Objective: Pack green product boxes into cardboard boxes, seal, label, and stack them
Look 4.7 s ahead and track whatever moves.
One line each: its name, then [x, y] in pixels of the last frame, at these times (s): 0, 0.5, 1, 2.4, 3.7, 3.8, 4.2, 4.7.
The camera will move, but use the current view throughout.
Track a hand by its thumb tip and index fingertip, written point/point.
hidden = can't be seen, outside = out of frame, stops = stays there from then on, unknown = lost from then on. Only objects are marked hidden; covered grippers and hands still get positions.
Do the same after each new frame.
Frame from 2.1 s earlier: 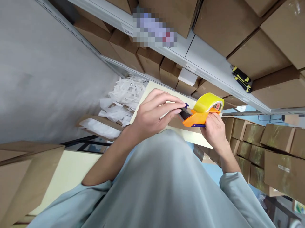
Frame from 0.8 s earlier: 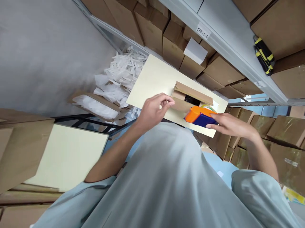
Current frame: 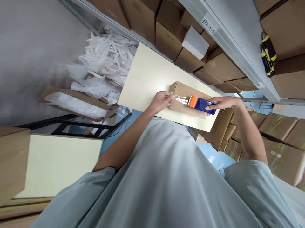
orange and blue tape dispenser: [201, 104] [195, 102] [193, 103] [219, 114] [205, 111] [206, 110] [229, 79] [237, 20]
left hand: [176, 97]/[173, 98] [170, 91]/[165, 94] [172, 95]/[169, 97] [174, 95]/[171, 95] [172, 94]/[170, 94] [173, 94]/[170, 92] [239, 97]/[250, 87] [239, 74]/[257, 51]
right hand: [205, 111]/[207, 115] [197, 105]/[201, 111] [192, 104]/[198, 109] [227, 114]/[236, 122] [210, 116]/[208, 115] [211, 115]/[210, 113] [239, 93]/[237, 86] [257, 32]/[257, 19]

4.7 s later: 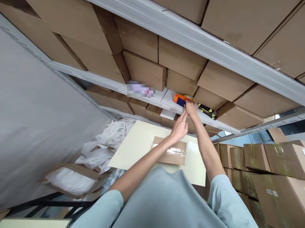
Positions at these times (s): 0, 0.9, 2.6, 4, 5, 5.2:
orange and blue tape dispenser: [183, 100] [184, 104] [183, 101] [186, 192] [195, 179] [195, 163]
brown cardboard box with white label: [169, 151] [170, 152] [158, 146] stops
left hand: [186, 123]/[188, 111] [163, 149]/[156, 149] [172, 112]/[176, 105] [180, 224]/[172, 208] [159, 186]/[159, 187] [160, 169]/[160, 171]
right hand: [186, 104]/[185, 100] [180, 149]/[184, 148] [180, 104]/[182, 100] [189, 224]/[188, 210] [194, 189]/[196, 187] [192, 173]/[193, 170]

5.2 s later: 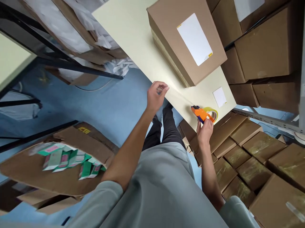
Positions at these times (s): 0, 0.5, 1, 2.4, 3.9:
orange and blue tape dispenser: [204, 115] [204, 105] [198, 106] [177, 82] [216, 53]
brown cardboard box with white label: [187, 39] [187, 39] [196, 29] [166, 43] [159, 38]
left hand: [169, 86]/[166, 88] [175, 68]/[173, 70] [204, 65]/[184, 56] [151, 45]/[144, 14] [173, 66]/[173, 44]
right hand: [199, 120]/[200, 119] [198, 110]/[201, 108] [194, 112]/[195, 110] [183, 86]/[174, 82] [218, 58]/[211, 59]

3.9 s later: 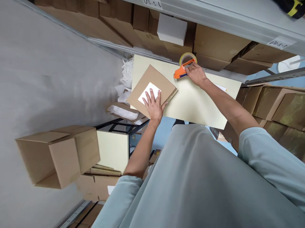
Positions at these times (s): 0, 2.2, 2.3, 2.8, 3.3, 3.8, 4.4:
orange and blue tape dispenser: [185, 67] [199, 81] [200, 81] [180, 80] outside outside outside
brown cardboard box with white label: [152, 92] [154, 94] [155, 95] [154, 97] [157, 100] stops
left hand: [166, 102]/[158, 91] [176, 103]/[177, 91] [175, 103]/[178, 91] [175, 104]/[172, 86] [161, 27]/outside outside outside
right hand: [188, 70]/[186, 70] [195, 86]/[197, 84] [198, 88]/[200, 86] [180, 85]/[187, 83] outside outside outside

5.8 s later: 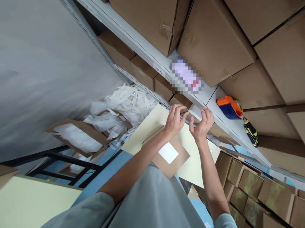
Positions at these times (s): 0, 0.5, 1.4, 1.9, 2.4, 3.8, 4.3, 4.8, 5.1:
brown cardboard box with white label: [166, 151] [166, 151] [166, 151] [166, 151] [166, 151] [166, 150] [184, 146] [178, 152] [179, 151]
left hand: [187, 113]/[186, 109] [193, 108]/[192, 103] [190, 98]/[190, 95] stops
right hand: [192, 119]/[200, 110] [193, 109]/[200, 99] [192, 101]/[198, 89] [192, 99]/[198, 87] [192, 100]/[198, 87] [194, 153]/[186, 157] [206, 159]/[200, 156] [198, 159]/[195, 155] [193, 159]/[195, 155]

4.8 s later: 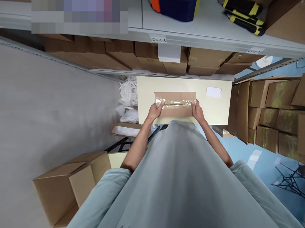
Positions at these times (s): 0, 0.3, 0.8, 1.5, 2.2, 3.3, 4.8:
brown cardboard box with white label: [175, 104] [176, 103] [176, 97] [173, 99] [171, 97] stops
white label sheet: [213, 92] [213, 92] [213, 92] [213, 92] [213, 92] [210, 92] [241, 95]
left hand: [164, 100]/[163, 102] [165, 99]/[161, 102] [162, 105]/[160, 100] [163, 110]/[161, 103] [163, 107]/[153, 101] [206, 92]/[206, 94] [224, 94]/[221, 92]
right hand: [192, 100]/[193, 99] [187, 102]/[194, 99] [191, 105]/[193, 100] [183, 109]/[187, 106] [193, 109]/[194, 104] [218, 94]/[216, 95] [244, 100]/[239, 100]

